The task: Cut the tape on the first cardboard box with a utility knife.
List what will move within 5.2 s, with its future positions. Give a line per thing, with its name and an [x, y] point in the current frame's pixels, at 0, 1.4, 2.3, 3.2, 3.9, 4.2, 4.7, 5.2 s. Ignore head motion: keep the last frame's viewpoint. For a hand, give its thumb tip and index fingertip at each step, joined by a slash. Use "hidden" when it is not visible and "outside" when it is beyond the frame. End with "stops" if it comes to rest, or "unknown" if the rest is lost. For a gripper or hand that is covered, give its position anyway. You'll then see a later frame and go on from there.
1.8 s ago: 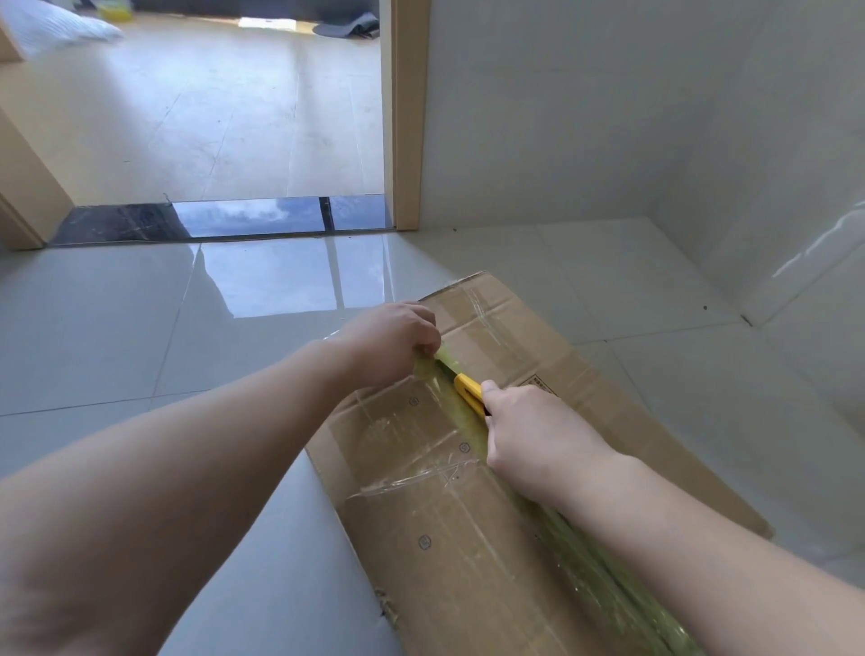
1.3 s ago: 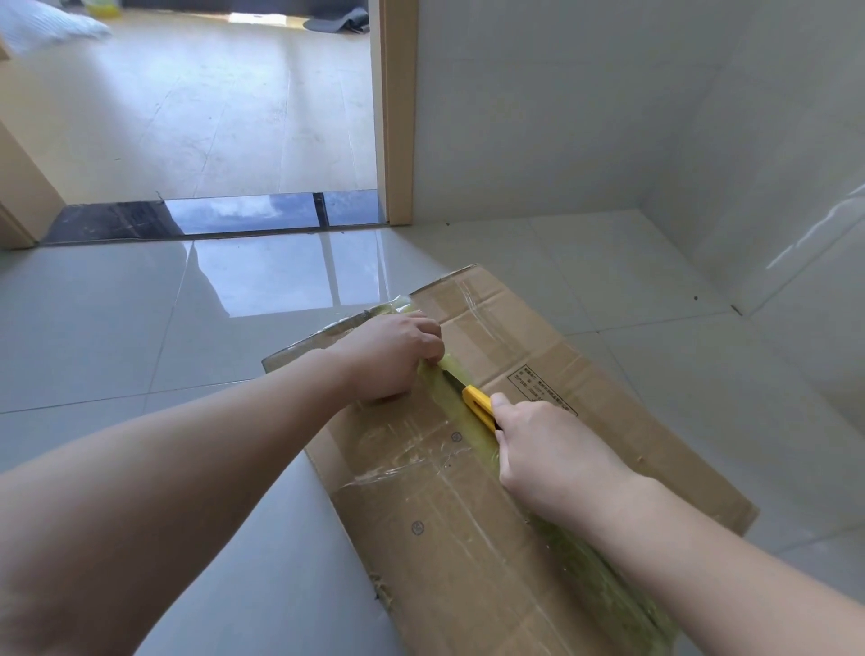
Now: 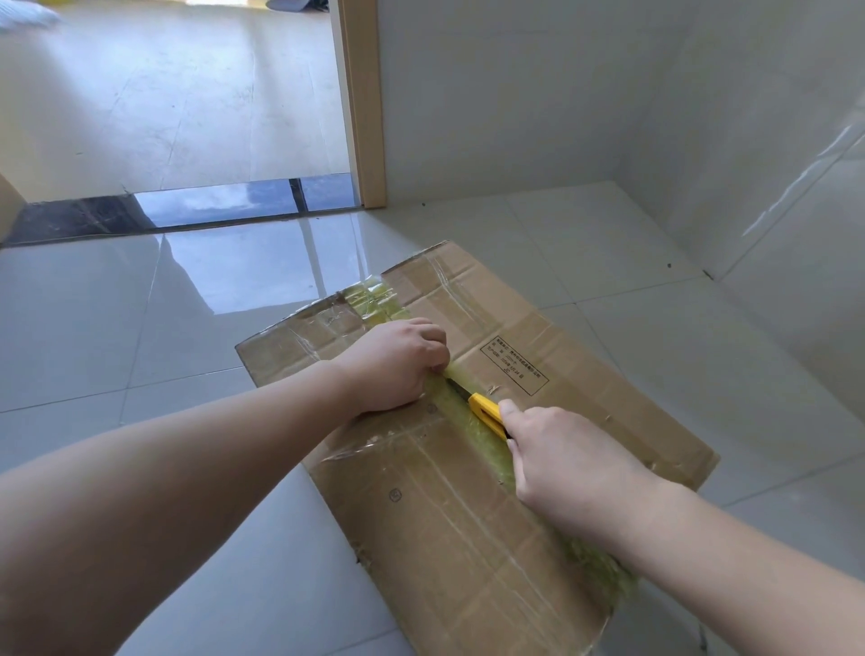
cardboard box with yellow tape: [466, 426] [456, 422] [445, 416] [437, 407] [432, 400] [431, 399] [422, 403] [422, 403]
yellow utility knife: [491, 415] [553, 479] [597, 531] [665, 600] outside outside [825, 600] [781, 577]
left hand: [417, 365]/[430, 377] [447, 395]/[457, 405] [493, 444]/[500, 453] [552, 504]/[551, 512] [558, 505]/[553, 518] [556, 502]/[553, 516] [838, 607]/[787, 570] [776, 547]/[728, 528]
right hand: [506, 437]/[493, 396] [576, 505]/[546, 455] [626, 546]/[587, 468] [688, 626]/[648, 532] outside/[709, 599] outside/[732, 631] [816, 610]/[864, 637] [860, 625]/[757, 504]

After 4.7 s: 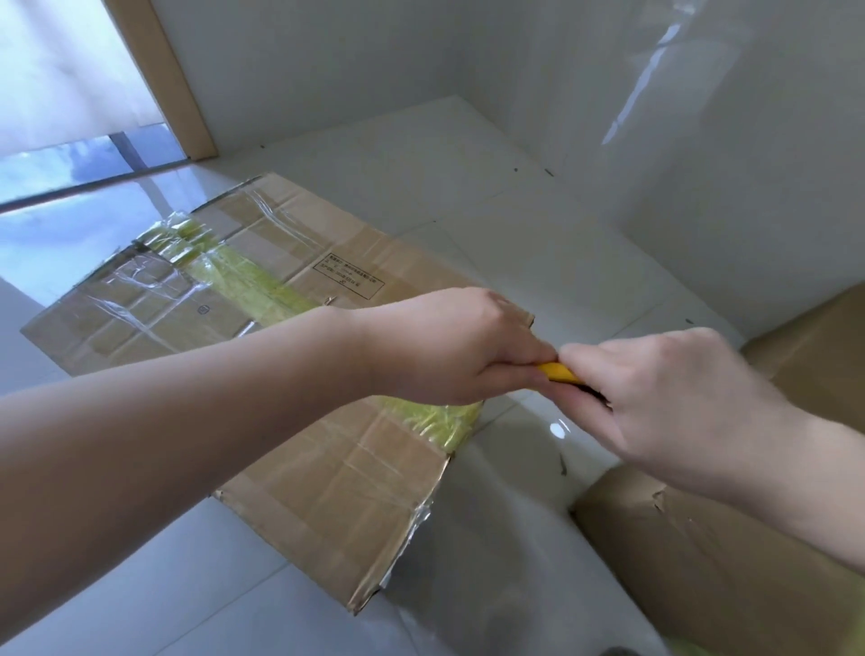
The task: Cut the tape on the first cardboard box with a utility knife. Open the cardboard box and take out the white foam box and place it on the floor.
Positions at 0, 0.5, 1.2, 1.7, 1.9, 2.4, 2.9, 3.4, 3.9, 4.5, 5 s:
cardboard box with yellow tape: [297, 358] [297, 358] [297, 358] [297, 358] [297, 358] [297, 358] [297, 358] [320, 366] [319, 369] [337, 362] [334, 364]
yellow utility knife: [561, 373] [527, 365] [617, 282] [613, 313] [614, 313] [613, 320] stops
left hand: [559, 371]/[548, 366] [520, 344]/[504, 348] [574, 292]/[568, 262] [604, 309]/[595, 293] [591, 304]/[585, 289] [580, 276]/[577, 259] [310, 261]/[341, 252] [264, 316]/[310, 307] [256, 291]/[295, 287] [307, 297]/[338, 292] [307, 294]/[322, 304]
right hand: [551, 381]/[592, 392] [588, 384]/[524, 323] [632, 293]/[630, 288] [633, 327]/[627, 326] [633, 323]/[629, 323] [599, 304]/[600, 299] [344, 285]/[352, 239] [343, 342]/[329, 294] [333, 275]/[298, 244] [441, 250]/[453, 225] [392, 287]/[380, 240]

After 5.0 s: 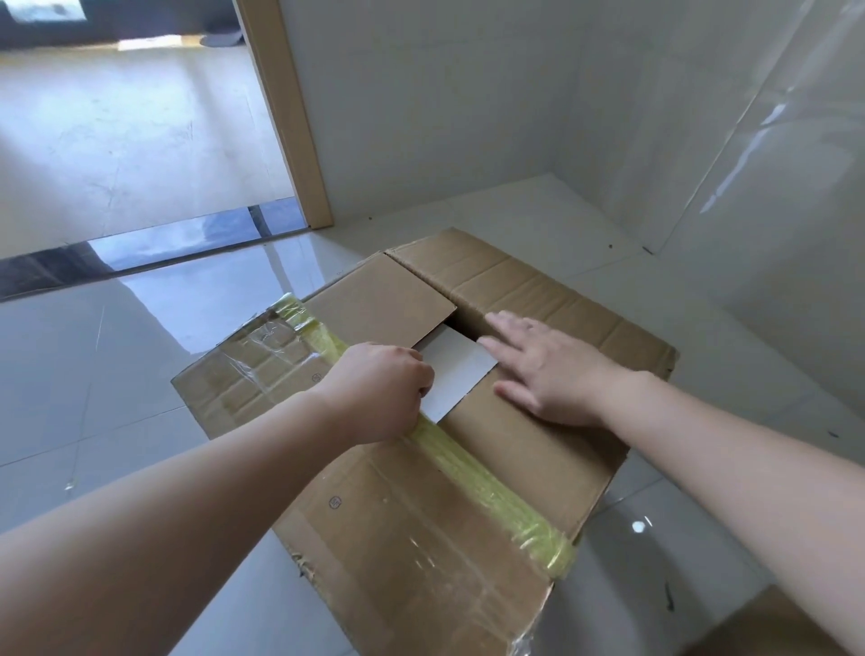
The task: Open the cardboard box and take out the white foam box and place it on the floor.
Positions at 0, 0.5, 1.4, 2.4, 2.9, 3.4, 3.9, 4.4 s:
cardboard box with yellow tape: [419, 440] [450, 434] [430, 449] [353, 403] [325, 431] [257, 504] [375, 522] [370, 541]
left hand: [412, 379]/[422, 389] [363, 291]/[391, 302] [266, 388]/[300, 382] [186, 369]/[189, 307] [334, 328]/[357, 279] [429, 392]/[475, 341] [651, 635]/[686, 574] [568, 552]/[601, 498]
right hand: [492, 377]/[482, 328] [399, 432]/[355, 409] [309, 497]/[346, 488] [221, 322]/[234, 298] [385, 389]/[390, 356] [490, 366]/[564, 416] outside/[682, 582] [657, 543]/[651, 481]

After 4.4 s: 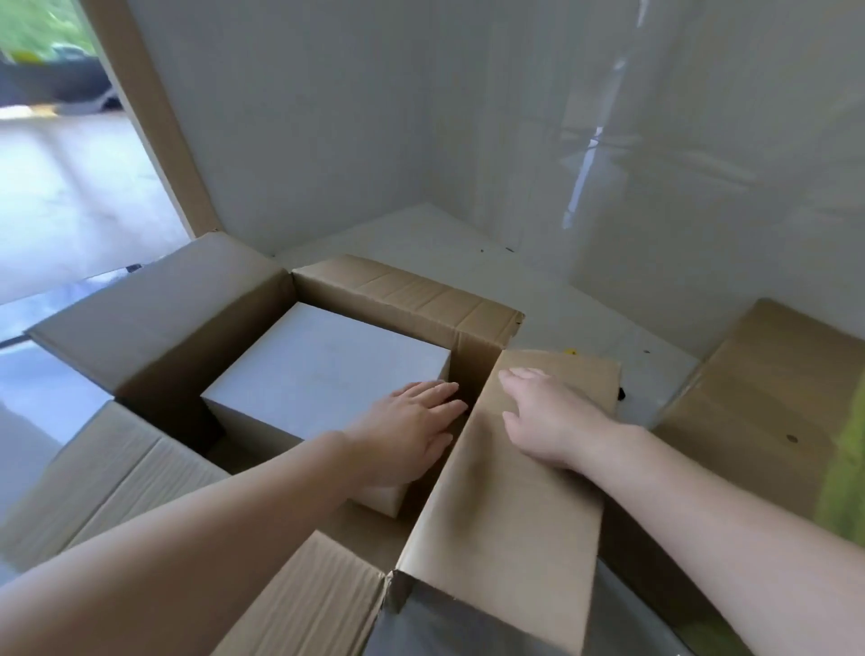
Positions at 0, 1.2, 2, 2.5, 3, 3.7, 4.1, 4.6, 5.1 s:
cardboard box with yellow tape: [311, 446] [352, 476] stops
white foam box: [331, 385] [354, 412] [340, 404] [272, 163] outside outside outside [320, 56] [324, 202]
left hand: [451, 426]/[470, 392] [325, 405]/[286, 381] [320, 387]/[258, 373] [218, 99]/[122, 81] unknown
right hand: [502, 403]/[498, 373] [352, 356]/[381, 321] [335, 363]/[357, 321] [251, 71]/[310, 43] unknown

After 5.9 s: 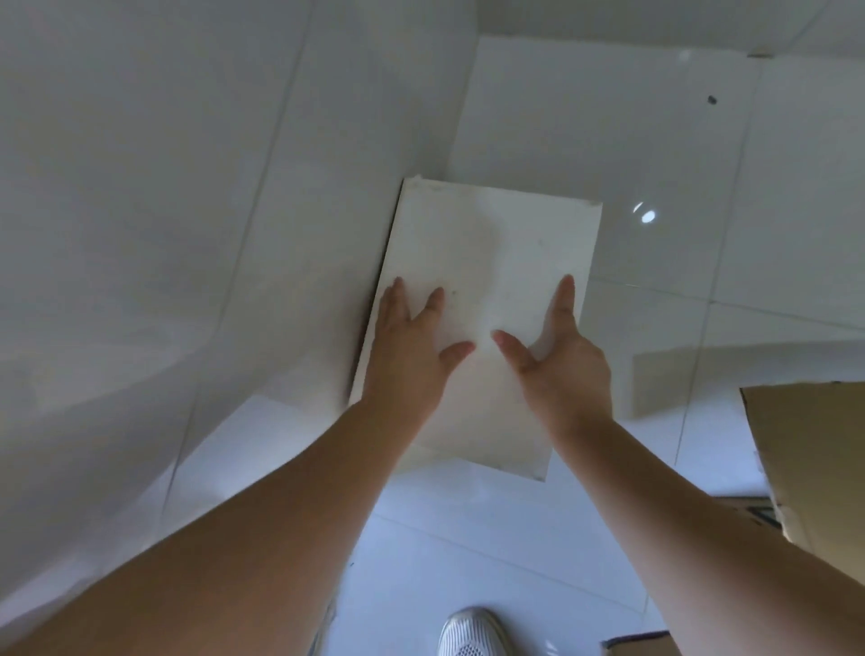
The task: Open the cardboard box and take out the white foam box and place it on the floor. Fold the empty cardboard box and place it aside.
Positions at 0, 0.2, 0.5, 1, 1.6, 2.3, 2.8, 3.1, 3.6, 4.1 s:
cardboard box with yellow tape: [811, 500] [811, 500] [811, 500] [811, 500] [811, 500] [811, 500] outside outside outside outside
white foam box: [476, 322] [469, 318] [449, 290] stops
left hand: [468, 336]/[433, 278] [465, 339]/[433, 282] [505, 355]/[461, 282] outside unknown
right hand: [501, 327]/[573, 270] [498, 332]/[562, 271] [588, 331]/[646, 249] unknown

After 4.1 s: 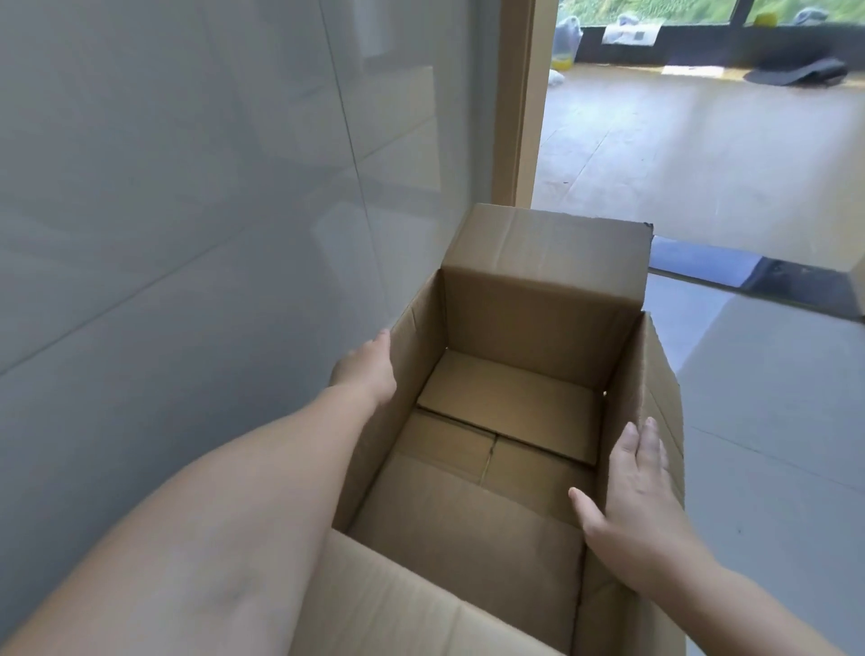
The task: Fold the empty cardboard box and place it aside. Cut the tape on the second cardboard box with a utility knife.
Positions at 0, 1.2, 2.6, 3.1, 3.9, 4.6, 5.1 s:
cardboard box with yellow tape: [493, 453] [484, 388] hidden hidden hidden hidden hidden
left hand: [377, 368]/[381, 326] [757, 364]/[729, 322] unknown
right hand: [572, 480]/[632, 423] [725, 535]/[768, 465] unknown

